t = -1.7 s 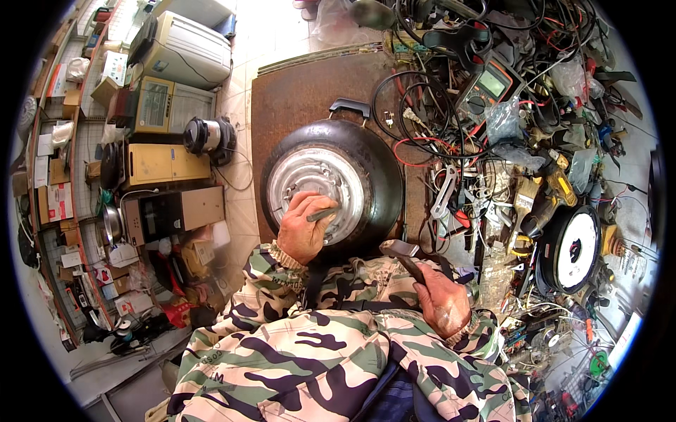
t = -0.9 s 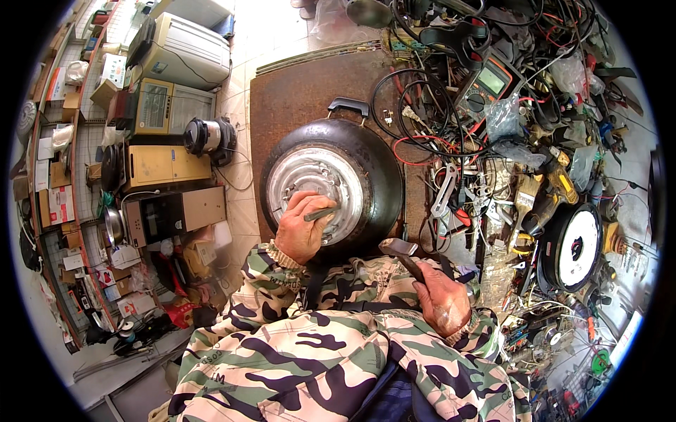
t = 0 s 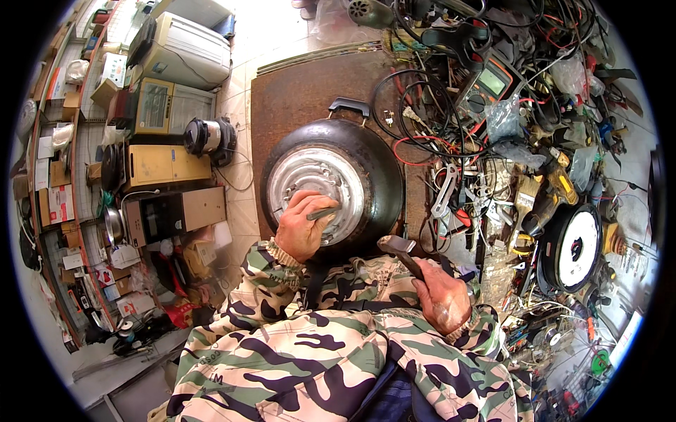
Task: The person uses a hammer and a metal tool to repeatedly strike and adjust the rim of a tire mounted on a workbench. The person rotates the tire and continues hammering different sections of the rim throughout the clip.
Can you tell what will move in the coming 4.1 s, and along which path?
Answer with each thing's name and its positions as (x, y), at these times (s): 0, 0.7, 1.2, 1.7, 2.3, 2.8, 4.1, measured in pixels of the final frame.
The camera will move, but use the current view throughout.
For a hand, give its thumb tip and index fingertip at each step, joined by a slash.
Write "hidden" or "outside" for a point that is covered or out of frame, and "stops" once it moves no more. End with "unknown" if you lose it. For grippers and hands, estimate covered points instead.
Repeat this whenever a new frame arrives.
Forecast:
hammer with dark handle: (408, 260) (360, 233) (444, 239) (423, 263) (420, 255) (420, 255) (423, 216)
metal chisel: (322, 212) (343, 209) (337, 207) (314, 201) (318, 206) (319, 213) (351, 212)
left hand: (330, 214)/(334, 203) (349, 215)/(350, 199) (342, 212)/(343, 199) (327, 208)/(323, 196) (331, 212)/(326, 201) (331, 214)/(329, 206) (353, 218)/(353, 204)
right hand: (415, 282)/(418, 257) (390, 264)/(379, 223) (439, 269)/(443, 240) (429, 284)/(433, 262) (426, 280)/(429, 259) (425, 278)/(429, 256) (411, 251)/(416, 213)

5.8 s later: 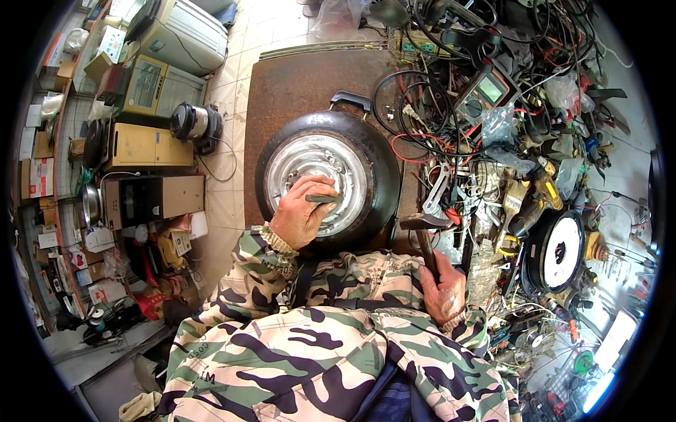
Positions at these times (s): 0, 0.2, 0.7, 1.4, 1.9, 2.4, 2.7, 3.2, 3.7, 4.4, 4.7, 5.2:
hammer with dark handle: (425, 238) (425, 238) (377, 218) (424, 209) (426, 240) (421, 239) (418, 235) (365, 227) (412, 234) (415, 248) (415, 248) (408, 233)
metal chisel: (321, 198) (321, 199) (328, 200) (338, 203) (328, 207) (328, 203) (331, 203) (332, 206) (333, 208) (323, 208) (323, 204) (335, 203)
right hand: (421, 268)/(429, 251) (420, 268)/(427, 250) (390, 252)/(390, 212) (421, 247)/(428, 210) (428, 268)/(432, 252) (424, 267)/(428, 250) (420, 266)/(425, 244) (389, 261)/(388, 222) (413, 271)/(422, 237) (423, 275)/(424, 254) (421, 275)/(424, 255) (410, 268)/(417, 237)

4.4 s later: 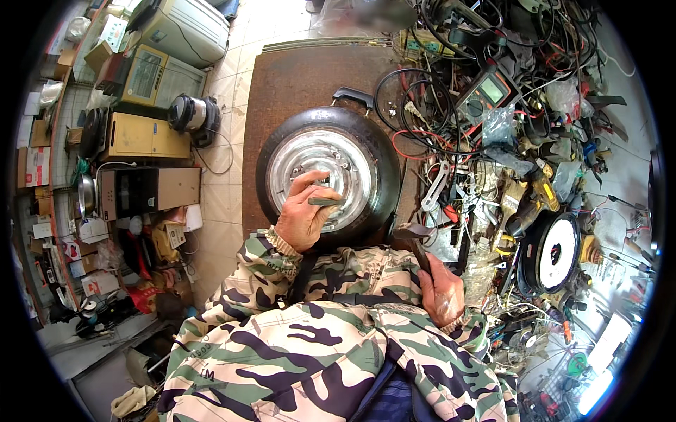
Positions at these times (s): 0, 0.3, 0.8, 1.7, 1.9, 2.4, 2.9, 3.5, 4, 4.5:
hammer with dark handle: (416, 245) (417, 245) (414, 231) (419, 233) (425, 246) (426, 246) (425, 245) (359, 233) (381, 244) (481, 249)
metal chisel: (324, 202) (323, 198) (335, 196) (331, 199) (328, 201) (324, 201) (326, 200) (333, 204) (340, 208) (289, 190)
left hand: (334, 205)/(336, 198) (334, 205)/(336, 197) (337, 205)/(343, 194) (337, 206)/(339, 196) (333, 206)/(337, 198) (335, 208)/(336, 200) (334, 208)/(336, 200) (331, 210)/(346, 200) (330, 211)/(344, 201) (309, 197)/(312, 188)
right hand: (423, 272)/(424, 251) (422, 273)/(425, 252) (412, 265)/(420, 233) (421, 266)/(429, 236) (427, 272)/(433, 252) (426, 273)/(430, 254) (423, 273)/(428, 252) (386, 262)/(384, 224) (404, 266)/(407, 233) (472, 263)/(472, 268)

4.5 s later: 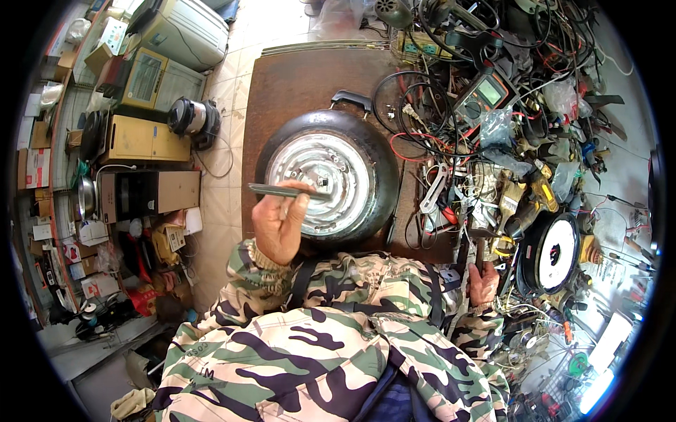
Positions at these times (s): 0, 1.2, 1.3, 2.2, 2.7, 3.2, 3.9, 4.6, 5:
black electric wok with silver heating plate: (327, 179) (327, 179) (327, 179) (329, 184) (310, 186) (307, 185) (307, 179) stops
hammer with dark handle: (481, 251) (494, 258) (494, 258) (494, 258) (494, 258) (494, 258) (494, 258) hidden hidden
metal chisel: (288, 192) (415, 173) (415, 173) hidden hidden hidden hidden hidden hidden
long black-handled screwdriver: (394, 215) (394, 215) (397, 210) (414, 175) (387, 182) (350, 237) (357, 239) (356, 208) (339, 213)
left hand: (309, 199)/(312, 190) (277, 207)/(252, 188) (280, 205)/(254, 189) (255, 200)/(263, 196) (244, 159)/(255, 155) (301, 123)/(301, 121) (250, 185)/(252, 168) (280, 198)/(255, 181) (275, 200)/(255, 183)
right hand: (471, 265)/(472, 270) (389, 239)/(402, 231) (385, 235)/(401, 226) (416, 186)/(415, 184) (376, 198)/(384, 187) (346, 256)/(346, 255) (388, 260)/(392, 251) (382, 208)/(398, 200) (373, 217)/(393, 212)

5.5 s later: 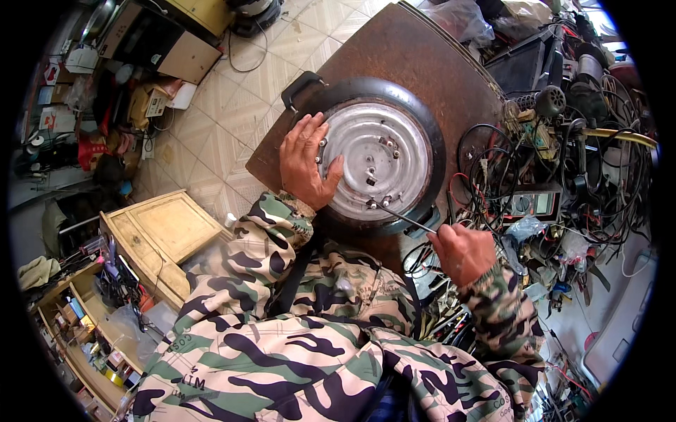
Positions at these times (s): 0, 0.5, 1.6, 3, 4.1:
right hand: (430, 235)/(446, 241) (430, 237)/(445, 243) (427, 247)/(445, 255) (433, 237)/(452, 243) (429, 248)/(448, 252)

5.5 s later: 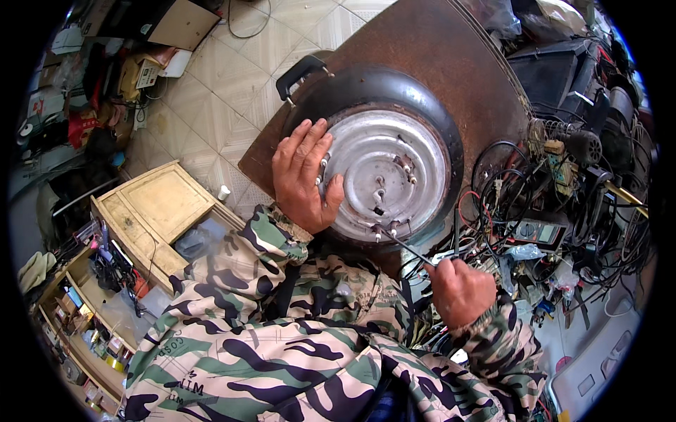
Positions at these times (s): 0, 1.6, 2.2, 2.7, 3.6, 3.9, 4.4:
long black-handled screwdriver: (414, 252) (411, 253) (416, 244) (412, 250) (410, 239) (408, 241) (416, 241)
right hand: (428, 268)/(446, 276) (422, 273)/(440, 279) (424, 257)/(442, 261) (422, 265)/(441, 271) (420, 253)/(437, 255) (418, 253)/(433, 258) (422, 254)/(440, 256)

